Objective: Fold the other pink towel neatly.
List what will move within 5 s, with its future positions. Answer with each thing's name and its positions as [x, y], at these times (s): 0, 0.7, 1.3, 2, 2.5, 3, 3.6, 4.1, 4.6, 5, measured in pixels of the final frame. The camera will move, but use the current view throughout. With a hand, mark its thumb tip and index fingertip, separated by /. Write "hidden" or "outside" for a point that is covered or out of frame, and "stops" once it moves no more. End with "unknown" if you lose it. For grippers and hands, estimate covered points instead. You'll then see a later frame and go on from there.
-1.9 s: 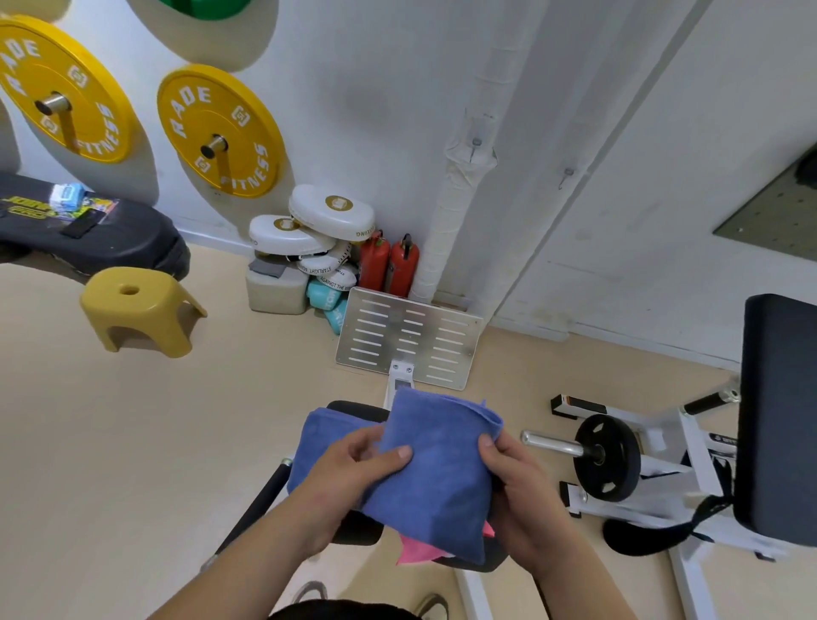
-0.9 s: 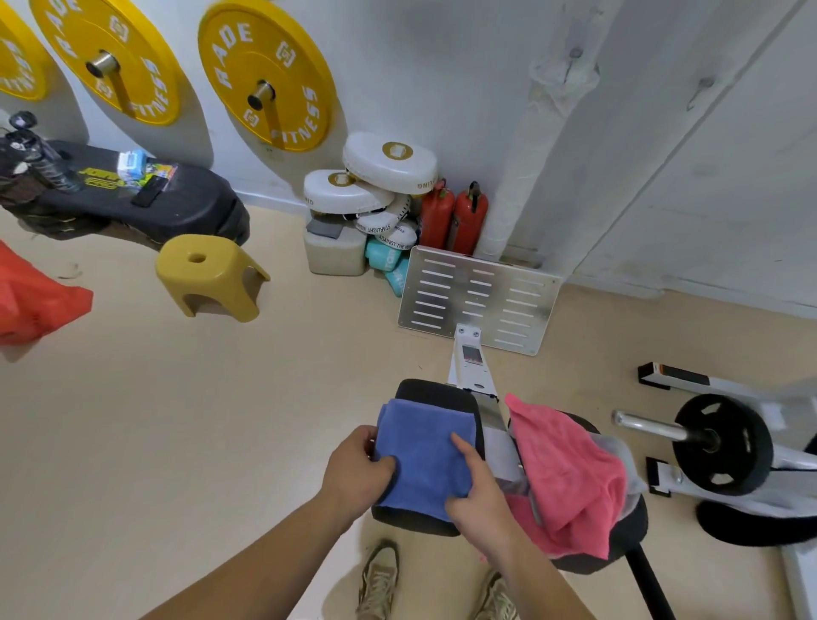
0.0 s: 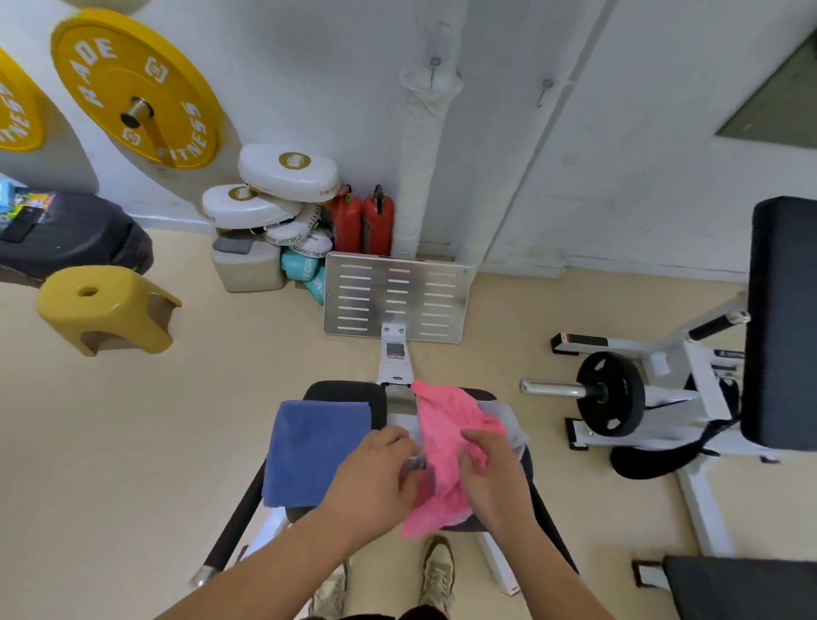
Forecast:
pink towel: [444, 454] [476, 445] [467, 457] [490, 559] outside outside outside outside outside outside
gray towel: [503, 424] [503, 424] [489, 439] outside stops
left hand: [412, 471]/[415, 463] [484, 425]/[490, 435] [437, 408]/[446, 420] [469, 558]/[459, 548] outside/[651, 593] outside outside outside outside outside
right hand: [459, 454]/[451, 448] [523, 458]/[506, 436] [505, 463]/[489, 441] [517, 513]/[487, 496] outside outside outside outside outside outside

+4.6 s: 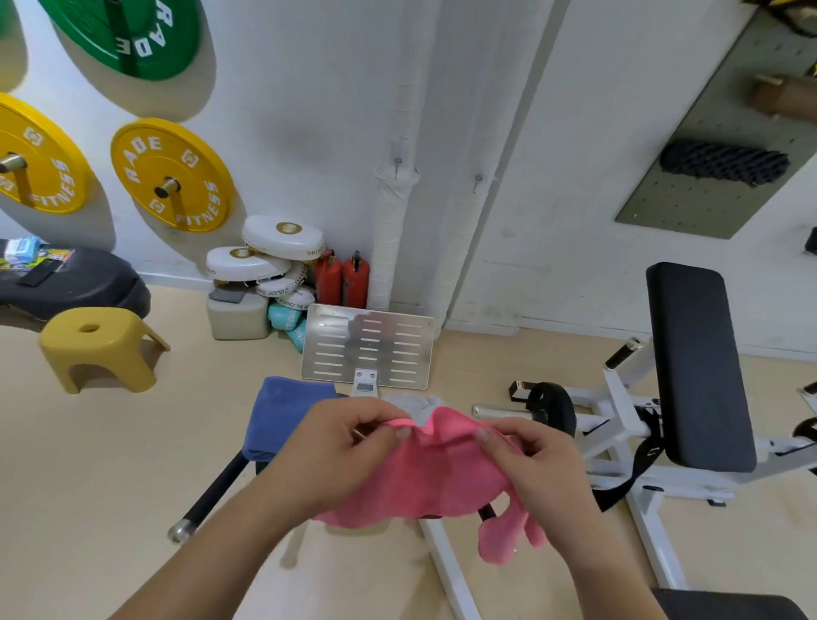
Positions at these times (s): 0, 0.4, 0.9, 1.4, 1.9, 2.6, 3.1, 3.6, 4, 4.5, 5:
pink towel: [428, 476] [429, 515] [437, 479] [426, 504] [437, 476] [430, 541] [417, 523] [418, 555] [424, 543] [420, 530] [472, 516]
left hand: [399, 423]/[419, 427] [450, 449]/[448, 452] [329, 399]/[352, 407] [438, 421]/[460, 430] [353, 407]/[373, 407] [429, 445]/[452, 442] [421, 447]/[445, 456] [425, 447]/[458, 466] [434, 465]/[450, 476] [420, 475]/[453, 476] [435, 537]/[434, 529]
right hand: [480, 432]/[475, 430] [465, 448]/[453, 442] [500, 461]/[499, 466] [459, 432]/[452, 433] [521, 444]/[517, 445] [442, 457]/[436, 448] [431, 469]/[415, 456] [431, 469]/[424, 447] [446, 476]/[426, 462] [437, 474]/[445, 499] [518, 403]/[517, 450]

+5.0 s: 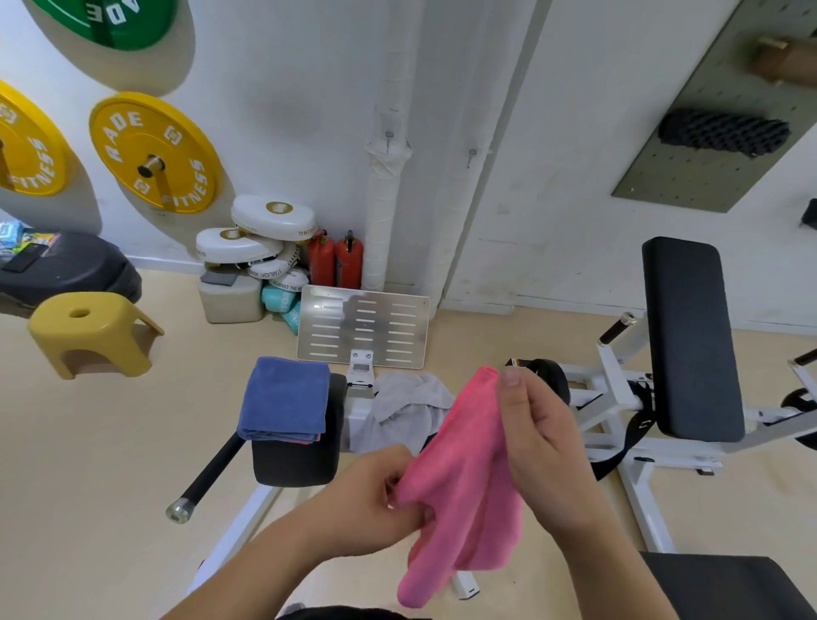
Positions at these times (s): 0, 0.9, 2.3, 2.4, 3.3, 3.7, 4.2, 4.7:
pink towel: [462, 486] [525, 450] [599, 444] [592, 457] [582, 492] [587, 518] [562, 492] [526, 448]
left hand: [426, 508]/[425, 500] [472, 400]/[473, 403] [503, 382]/[515, 392] [504, 392]/[510, 405] [590, 473]/[602, 484] [584, 468]/[613, 476] [513, 519]/[511, 510] [453, 455]/[464, 448]
right hand: [507, 373]/[506, 420] [659, 416]/[631, 416] [722, 416]/[694, 425] [712, 419]/[686, 432] [598, 466]/[585, 482] [598, 479]/[580, 441] [607, 434]/[600, 447] [584, 374]/[589, 398]

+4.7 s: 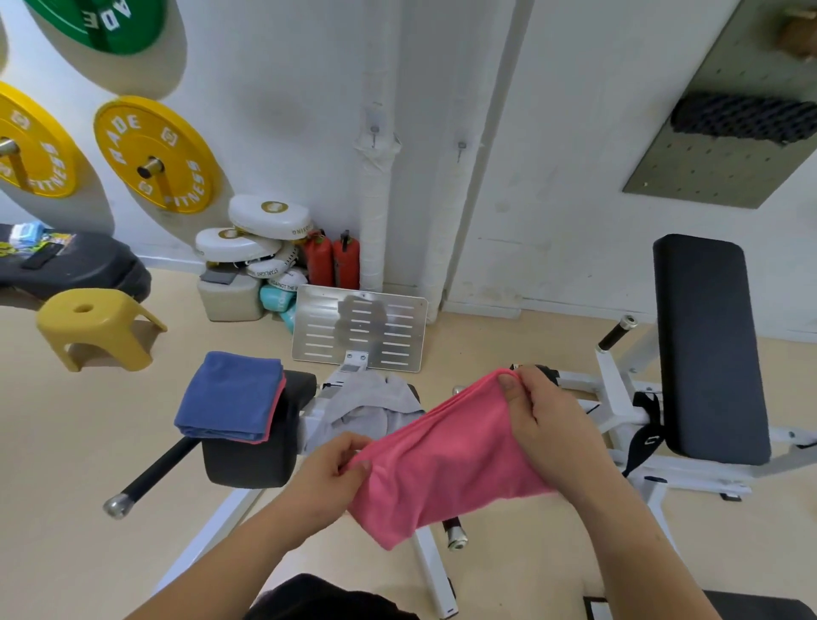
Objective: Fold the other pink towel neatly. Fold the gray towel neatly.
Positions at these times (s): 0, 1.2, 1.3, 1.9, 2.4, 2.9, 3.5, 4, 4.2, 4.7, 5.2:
pink towel: [447, 458] [215, 340] [208, 339] [208, 360] [218, 371] [225, 382] stops
gray towel: [365, 407] [365, 407] [365, 407] [365, 407] [365, 407] [365, 407] [365, 407] [361, 402] [359, 399] [332, 383] [338, 419]
left hand: [369, 462]/[383, 455] [214, 314]/[214, 328] [205, 314]/[206, 329] [182, 342]/[198, 352] [184, 365]/[189, 363] [193, 410]/[205, 384] [231, 377]/[244, 377] [309, 399]/[318, 401] [318, 396]/[327, 393] [313, 293]/[327, 292] [318, 341]/[337, 341]
right hand: [506, 376]/[513, 403] [229, 311]/[224, 319] [221, 313]/[214, 320] [231, 320]/[223, 328] [244, 360]/[251, 346] [221, 386]/[247, 358] [296, 366]/[292, 378] [374, 403]/[374, 393] [374, 391]/[369, 397] [344, 315]/[340, 324] [369, 350]/[354, 362]

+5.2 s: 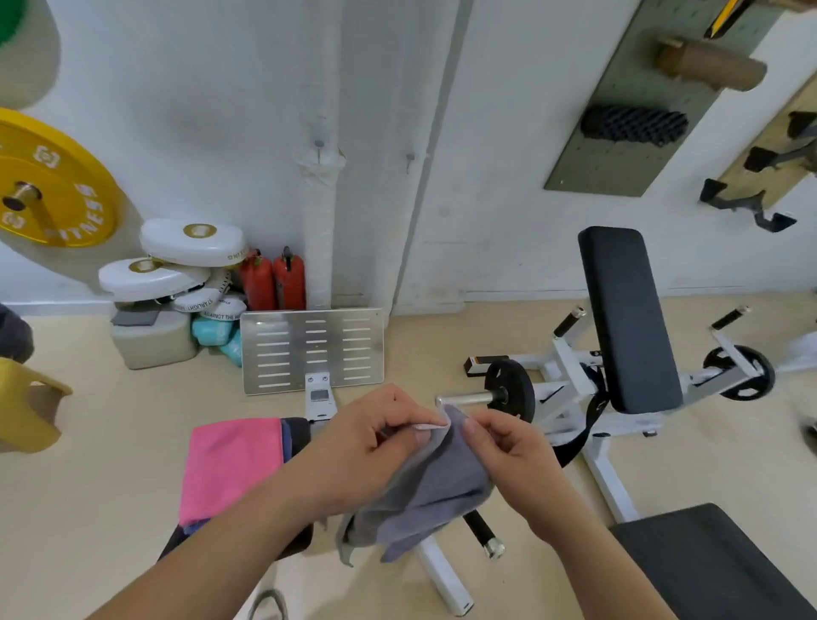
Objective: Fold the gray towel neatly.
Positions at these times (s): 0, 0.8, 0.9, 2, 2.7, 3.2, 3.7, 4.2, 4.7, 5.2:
gray towel: [421, 488] outside outside outside outside outside outside outside outside outside
left hand: [421, 427]/[448, 425] [491, 538]/[500, 553] [471, 551]/[481, 564] outside outside outside outside outside outside outside
right hand: [465, 420]/[451, 436] [641, 590]/[638, 604] [645, 583]/[633, 606] outside outside outside outside outside outside outside

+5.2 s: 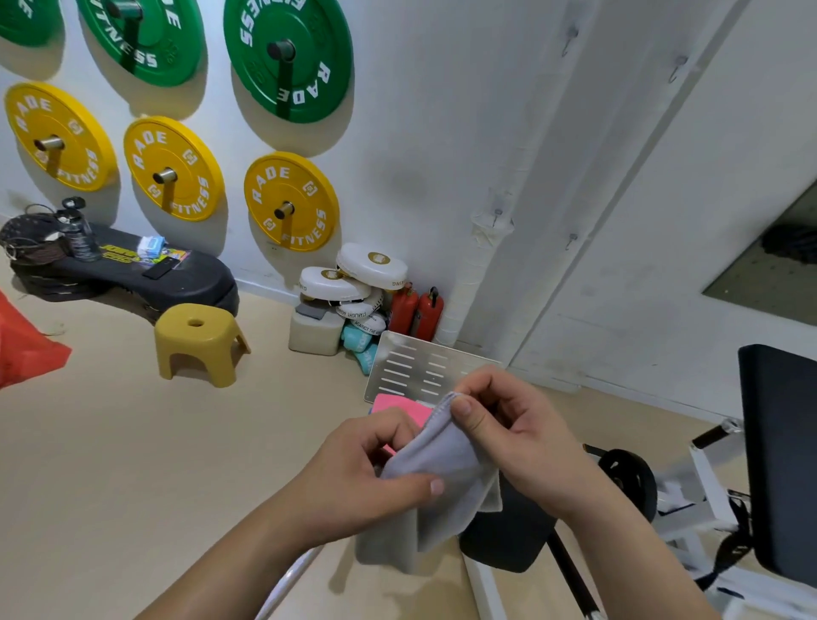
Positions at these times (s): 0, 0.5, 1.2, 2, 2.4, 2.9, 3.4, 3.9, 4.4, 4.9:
gray towel: [434, 479] [451, 499] [498, 460] [515, 460] [508, 478] [474, 431] [458, 457] [398, 473] [371, 480] [403, 434]
left hand: [437, 482]/[406, 473] [446, 527]/[401, 499] [444, 504]/[427, 489] [419, 529]/[408, 525] [434, 523]/[387, 512] [410, 409]/[396, 403] [368, 433]/[363, 427] [317, 428]/[295, 466] [280, 476]/[281, 465] [296, 463]/[305, 456]
right hand: [451, 402]/[450, 411] [481, 400]/[478, 407] [524, 352]/[520, 360] [577, 361]/[573, 370] [585, 365]/[580, 374] [623, 369]/[610, 374] [580, 390]/[573, 395] [500, 413]/[494, 417] [476, 380]/[467, 387] [488, 344]/[480, 355]

